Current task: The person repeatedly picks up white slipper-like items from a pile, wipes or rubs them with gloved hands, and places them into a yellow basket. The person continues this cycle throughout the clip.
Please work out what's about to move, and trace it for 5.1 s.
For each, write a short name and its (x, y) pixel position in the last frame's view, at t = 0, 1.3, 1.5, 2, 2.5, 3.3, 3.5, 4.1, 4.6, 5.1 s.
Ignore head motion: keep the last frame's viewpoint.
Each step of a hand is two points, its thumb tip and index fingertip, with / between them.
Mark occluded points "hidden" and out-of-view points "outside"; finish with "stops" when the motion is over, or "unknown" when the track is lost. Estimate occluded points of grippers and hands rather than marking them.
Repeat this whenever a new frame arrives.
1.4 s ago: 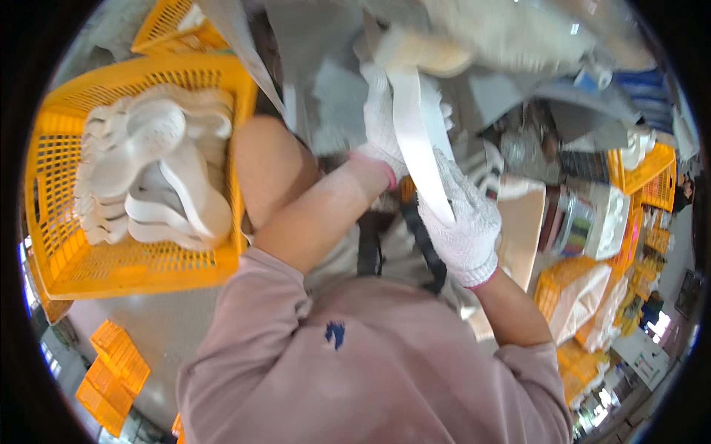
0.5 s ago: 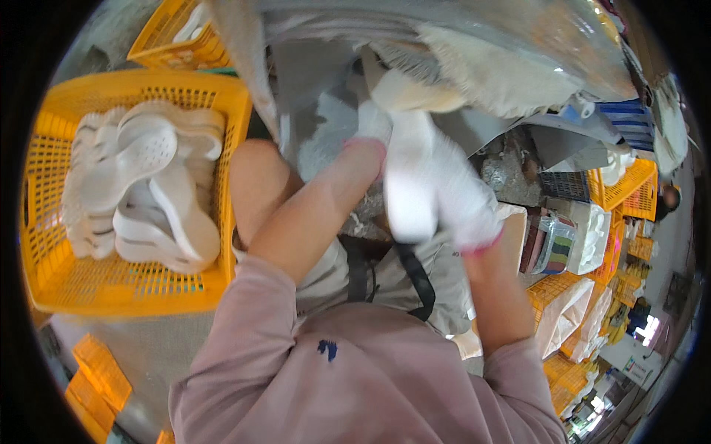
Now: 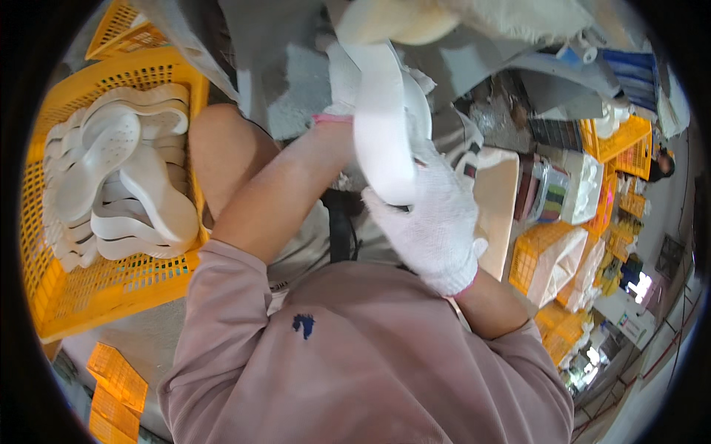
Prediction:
white slipper sole: (383, 117) (396, 150) (389, 93) (427, 134) hidden hidden hidden hidden hidden hidden
white slipper sole: (158, 194) (158, 194) (158, 194) (158, 194) (160, 190) (466, 156) (500, 150) (448, 58) (404, 122) (467, 52)
left hand: (357, 61)/(382, 51) (376, 65)/(387, 60) (358, 50)/(382, 46) (370, 37)/(387, 32) (145, 169)/(139, 185) (436, 80)/(437, 77) (459, 69)/(468, 59) (340, 65)/(347, 47) (401, 105)/(378, 93) (434, 52)/(422, 23)
right hand: (374, 188)/(403, 133) (374, 166)/(389, 128) (383, 169)/(389, 141) (478, 208)/(471, 181) (498, 251)/(501, 236) (469, 235)/(498, 206) (493, 221)/(526, 196) (483, 90)/(490, 77) (449, 41)/(452, 35) (481, 70)/(511, 45)

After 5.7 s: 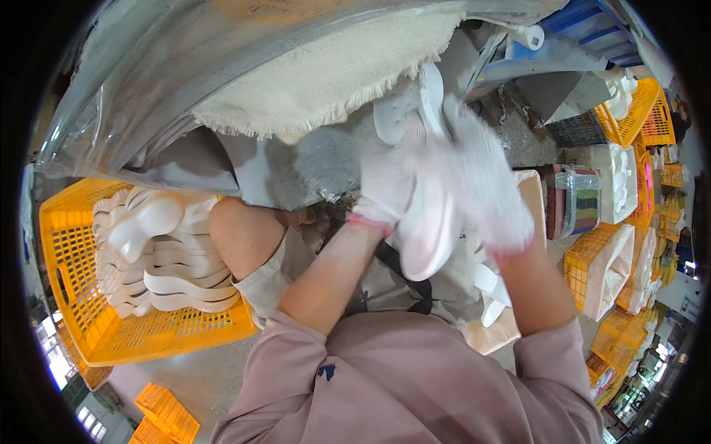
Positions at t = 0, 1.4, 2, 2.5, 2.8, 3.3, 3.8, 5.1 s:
white slipper sole: (428, 172) (386, 176) (345, 137) (362, 194) (350, 173) (335, 140) (352, 171) hidden
white slipper sole: (189, 290) (189, 290) (189, 290) (189, 290) (189, 290) (189, 290) (189, 290) (206, 267)
left hand: (417, 122)/(420, 117) (329, 132)/(364, 121) (322, 110)/(346, 106) (313, 106)/(349, 105) (331, 105)/(345, 93) (304, 104)/(331, 91) (318, 120)/(346, 100) (183, 241)/(174, 236)
right hand: (416, 145)/(431, 119) (425, 241)/(403, 208) (354, 171)/(345, 152) (334, 223)/(337, 187) (310, 195)/(312, 162) (320, 179)/(335, 140) (328, 196)/(337, 159) (505, 228)/(504, 204)

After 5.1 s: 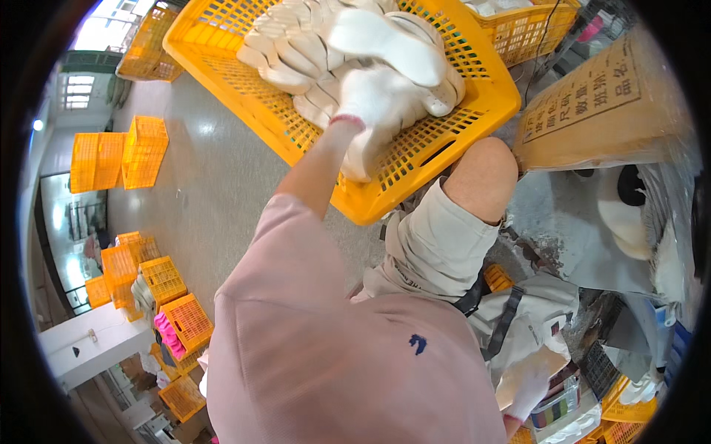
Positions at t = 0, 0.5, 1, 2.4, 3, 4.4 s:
white slipper sole: (369, 128) (490, 211) (578, 335) (610, 301) (552, 261) (550, 280)
left hand: (400, 96)/(394, 83) (461, 190)/(457, 138) (611, 291)/(609, 289) (611, 265)/(612, 253) (586, 257)/(579, 246) (584, 208)/(593, 231)
right hand: (533, 365)/(549, 353) (530, 322)/(567, 299) (555, 383)/(572, 381) (611, 324)/(632, 316) (620, 254)/(621, 248) (540, 293)/(569, 260)

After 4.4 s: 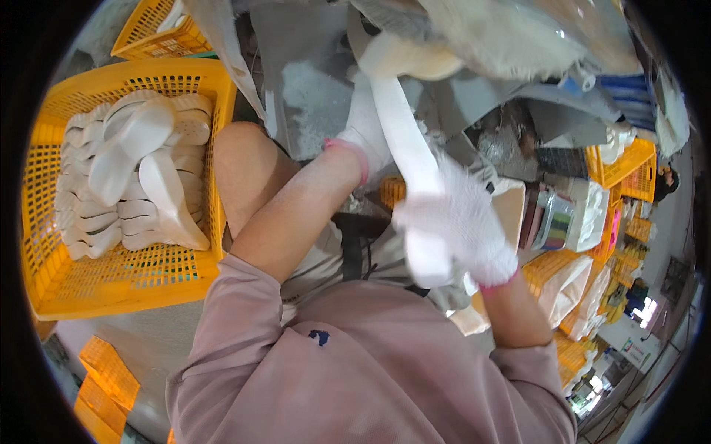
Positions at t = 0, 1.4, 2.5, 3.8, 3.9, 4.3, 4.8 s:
white slipper sole: (413, 166) (407, 172) (421, 154) hidden hidden hidden hidden
white slipper sole: (129, 148) (129, 148) (129, 148) (459, 186) (488, 181) (456, 104) (380, 137)
left hand: (382, 75)/(414, 84) (341, 76)/(385, 66) (371, 72)/(391, 76) (431, 143)/(438, 137) (466, 133)/(469, 130) (432, 74)/(431, 60) (402, 130)/(388, 123)
right hand: (399, 200)/(402, 139) (367, 117)/(373, 91) (434, 197)/(445, 166) (493, 251)/(499, 223) (482, 259)/(505, 233) (500, 135)/(507, 107) (462, 74)/(459, 64)

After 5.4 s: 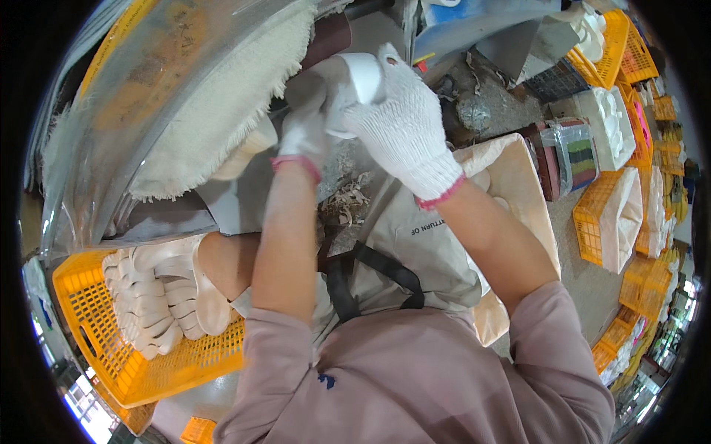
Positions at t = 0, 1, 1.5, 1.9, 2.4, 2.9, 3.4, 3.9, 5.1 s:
white slipper sole: (342, 89) (308, 208) (294, 154) (314, 204) (302, 213) (301, 179) (291, 164) (279, 165) (449, 197)
left hand: (333, 88)/(323, 78) (273, 147)/(312, 127) (277, 135)/(281, 122) (266, 126)/(296, 109) (270, 130)/(296, 116) (272, 126)/(294, 110) (275, 134)/(297, 117) (284, 138)/(298, 121) (231, 224)/(236, 213)
right hand: (356, 101)/(385, 56) (360, 244)/(322, 223) (293, 170)/(298, 160) (305, 219)/(302, 175) (295, 227)/(283, 197) (305, 211)/(311, 175) (288, 205)/(294, 160) (269, 204)/(275, 172) (487, 226)/(485, 212)

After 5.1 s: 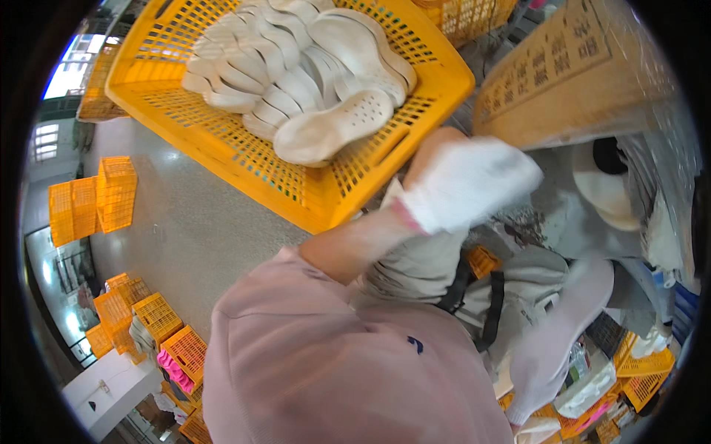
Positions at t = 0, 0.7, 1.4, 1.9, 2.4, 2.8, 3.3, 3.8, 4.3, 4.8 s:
white slipper sole: (358, 55) (390, 89) (483, 250) (557, 296) (589, 242) (540, 210) (571, 279) (587, 213) (569, 247) (535, 241)
white slipper sole: hidden hidden (248, 70) (286, 75) stops
left hand: (517, 176)/(511, 168) (385, 88)/(379, 80) (286, 67)/(276, 60) (577, 271)/(572, 268) (583, 206)/(586, 189) (542, 203)/(516, 179) (601, 237)/(591, 242) (578, 202)/(587, 181) (597, 237)/(597, 233) (573, 192)/(578, 202)
right hand: (530, 352)/(536, 344) (486, 245)/(496, 214) (498, 259)/(541, 203) (539, 359)/(560, 354) (612, 285)/(631, 271) (607, 237)/(607, 234) (589, 296)/(601, 277) (614, 246)/(629, 238) (575, 219)/(573, 205) (526, 297)/(543, 275)

